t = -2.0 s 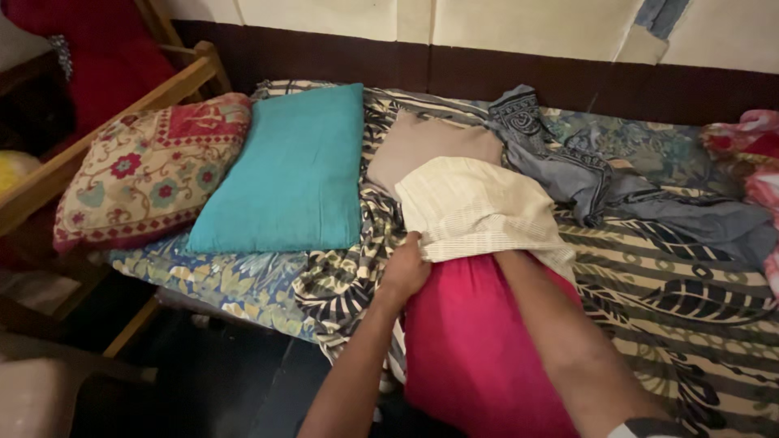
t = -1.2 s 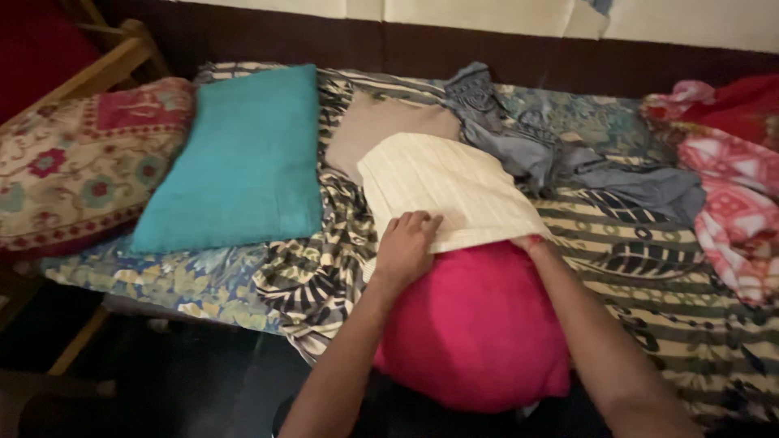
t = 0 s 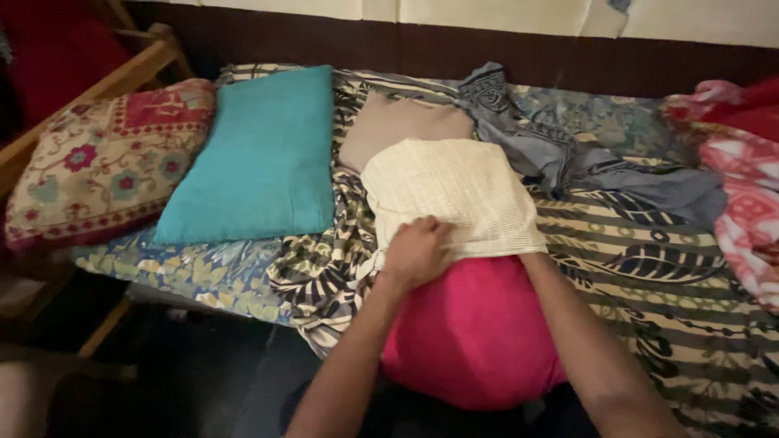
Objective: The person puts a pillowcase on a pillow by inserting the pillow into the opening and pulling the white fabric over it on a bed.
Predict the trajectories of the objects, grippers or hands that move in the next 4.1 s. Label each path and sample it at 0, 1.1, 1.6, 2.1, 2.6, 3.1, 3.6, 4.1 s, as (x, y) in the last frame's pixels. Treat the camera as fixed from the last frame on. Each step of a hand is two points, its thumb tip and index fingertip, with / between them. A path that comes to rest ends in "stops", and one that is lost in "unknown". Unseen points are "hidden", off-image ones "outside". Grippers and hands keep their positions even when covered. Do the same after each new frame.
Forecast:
bright pink pillow: (472, 316) (462, 307) (471, 317) (470, 297) (466, 310) stops
cream-white striped pillowcase: (450, 198) (462, 193) (456, 203) (472, 187) (452, 197) stops
left hand: (459, 255)/(452, 228) (375, 271)/(379, 266) (390, 262)/(394, 239) (391, 240)/(398, 221) (380, 250)/(387, 232) (378, 254)/(383, 242) stops
right hand: (489, 209)/(490, 193) (499, 195)/(499, 178) (505, 217)/(500, 205) (512, 200)/(512, 190) (504, 225)/(506, 209) (501, 230)/(500, 216) (508, 213)/(504, 199) (499, 228)/(498, 211)

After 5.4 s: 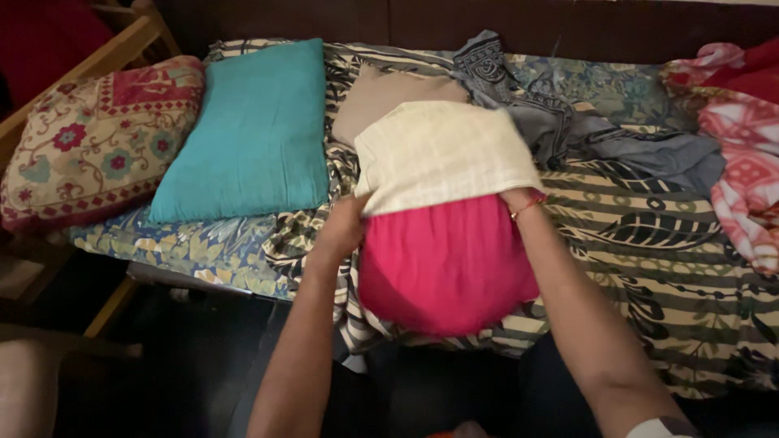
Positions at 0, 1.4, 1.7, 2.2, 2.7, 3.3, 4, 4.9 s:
bright pink pillow: (443, 258) (446, 265) (446, 272) (450, 280) (451, 275) (457, 270) (448, 291) (483, 294)
cream-white striped pillowcase: (443, 156) (447, 157) (440, 166) (442, 172) (442, 166) (446, 163) (451, 177) (441, 180)
left hand: (363, 222)/(384, 185) (380, 224)/(382, 190) (364, 229)/(383, 196) (365, 250)/(383, 206) (385, 226)/(373, 205) (383, 224)/(382, 199) (378, 257)/(391, 243) (505, 203)/(517, 186)
right hand: (488, 159)/(484, 145) (490, 165)/(487, 147) (479, 181)/(480, 159) (491, 186)/(488, 168) (490, 196)/(494, 179) (495, 189)/(493, 173) (405, 250)/(399, 229) (520, 174)/(507, 167)

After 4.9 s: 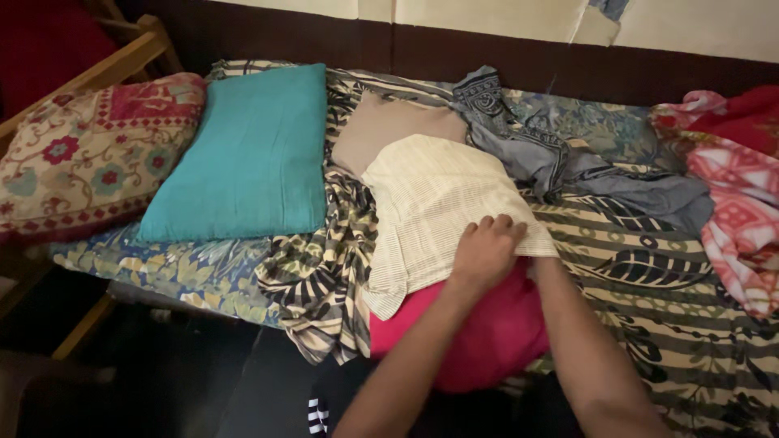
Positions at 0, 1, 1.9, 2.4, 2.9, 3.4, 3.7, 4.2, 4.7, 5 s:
bright pink pillow: (481, 328) (464, 327) (449, 303) (457, 313) (457, 318) (472, 322) (478, 321) (488, 321) (484, 339) (470, 321)
cream-white striped pillowcase: (443, 213) (433, 207) (421, 180) (447, 188) (439, 188) (430, 191) (425, 186) (420, 189) (432, 192) (451, 187)
left hand: (509, 243)/(522, 226) (449, 274)/(449, 231) (408, 233)/(363, 199) (419, 235)/(390, 196) (415, 254)/(427, 243) (486, 261)/(500, 222) (509, 232)/(520, 212) (528, 220)/(538, 210) (534, 263)/(540, 238) (458, 259)/(470, 210)
right hand: (520, 209)/(508, 201) (495, 214)/(489, 202) (481, 213)/(477, 202) (500, 210)/(499, 195) (494, 195)/(488, 188) (487, 205)/(482, 197) (485, 213)/(478, 204) (487, 216)/(481, 206) (488, 223)/(482, 213) (510, 195)/(504, 182)

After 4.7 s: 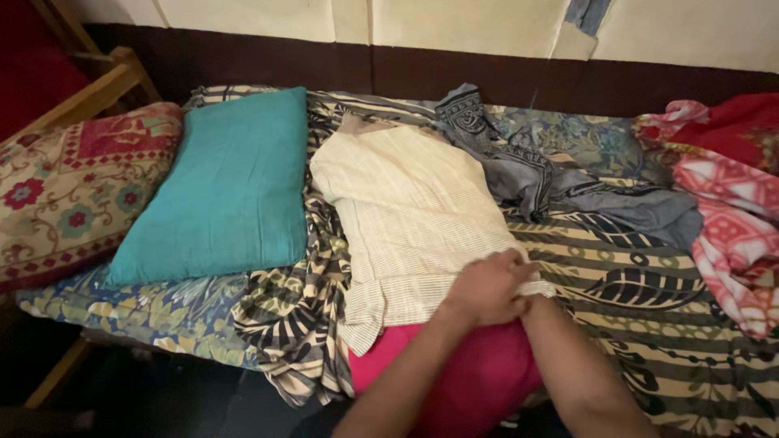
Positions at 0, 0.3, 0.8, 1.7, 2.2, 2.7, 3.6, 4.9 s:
bright pink pillow: (477, 371) (462, 354) (451, 364) (450, 340) (447, 343) (447, 338) stops
cream-white striped pillowcase: (416, 221) (435, 217) (436, 227) (460, 207) (418, 216) (415, 209) (417, 222) (418, 219)
left hand: (522, 299)/(528, 272) (444, 297)/(453, 245) (373, 306)/(374, 300) (404, 269)/(403, 241) (367, 296)/(371, 280) (380, 276)/(384, 263) (367, 309)/(366, 297) (364, 299)/(366, 288)
right hand: (476, 248)/(469, 237) (496, 221)/(490, 206) (490, 241)/(484, 226) (517, 224)/(515, 207) (477, 236)/(474, 218) (474, 232)/(471, 215) (473, 242)/(468, 222) (477, 240)/(476, 224)

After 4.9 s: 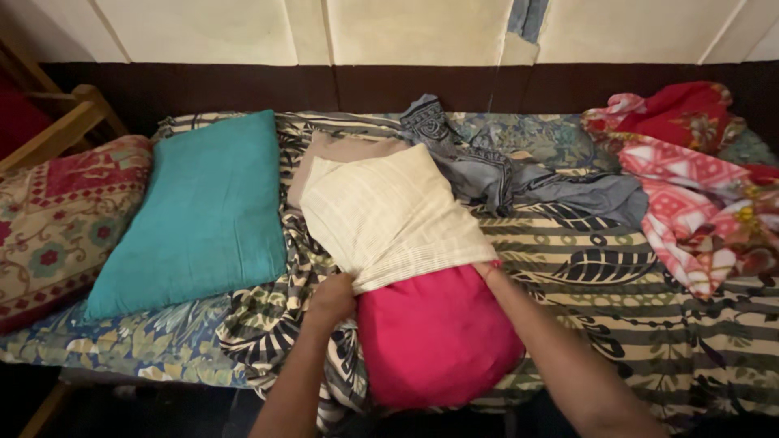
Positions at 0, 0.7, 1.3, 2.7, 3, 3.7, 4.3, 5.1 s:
bright pink pillow: (435, 328) (440, 332) (441, 333) (446, 326) (445, 324) (439, 328) (441, 342) (436, 307)
cream-white striped pillowcase: (392, 219) (399, 221) (402, 222) (429, 217) (424, 216) (413, 218) (413, 229) (408, 205)
left hand: (348, 298)/(349, 288) (359, 305)/(361, 294) (355, 306)/(357, 294) (381, 268)/(385, 253) (378, 267)/(377, 244) (357, 276)/(365, 260) (360, 300)/(362, 276) (378, 272)/(366, 244)
right hand: (449, 233)/(447, 220) (447, 230)/(430, 222) (462, 247)/(461, 228) (477, 241)/(480, 224) (470, 238)/(473, 218) (465, 246)/(466, 226) (485, 287)/(477, 269) (475, 237)/(465, 226)

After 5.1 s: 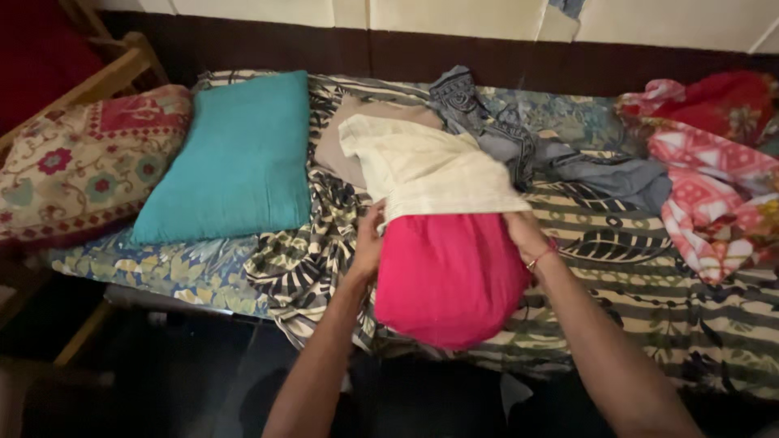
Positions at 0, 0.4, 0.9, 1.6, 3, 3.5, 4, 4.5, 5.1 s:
bright pink pillow: (448, 270) (444, 304) (443, 307) (443, 299) (443, 330) (441, 331) (443, 322) (442, 327) (443, 311)
cream-white striped pillowcase: (431, 170) (428, 193) (429, 193) (422, 176) (398, 187) (409, 202) (415, 195) (427, 180) (399, 189)
left hand: (397, 231)/(387, 204) (361, 262)/(367, 249) (403, 257)/(377, 248) (435, 239)/(421, 208) (440, 256)/(439, 245) (411, 228)/(407, 228) (382, 201)/(356, 205) (389, 192)/(357, 171) (379, 202)/(348, 199)
right hand: (493, 207)/(484, 197) (498, 260)/(494, 254) (476, 245)/(476, 231) (443, 228)/(447, 197) (432, 225)/(429, 214) (449, 222)/(448, 210) (442, 195)/(444, 181) (466, 200)/(470, 183) (435, 183)/(437, 166)

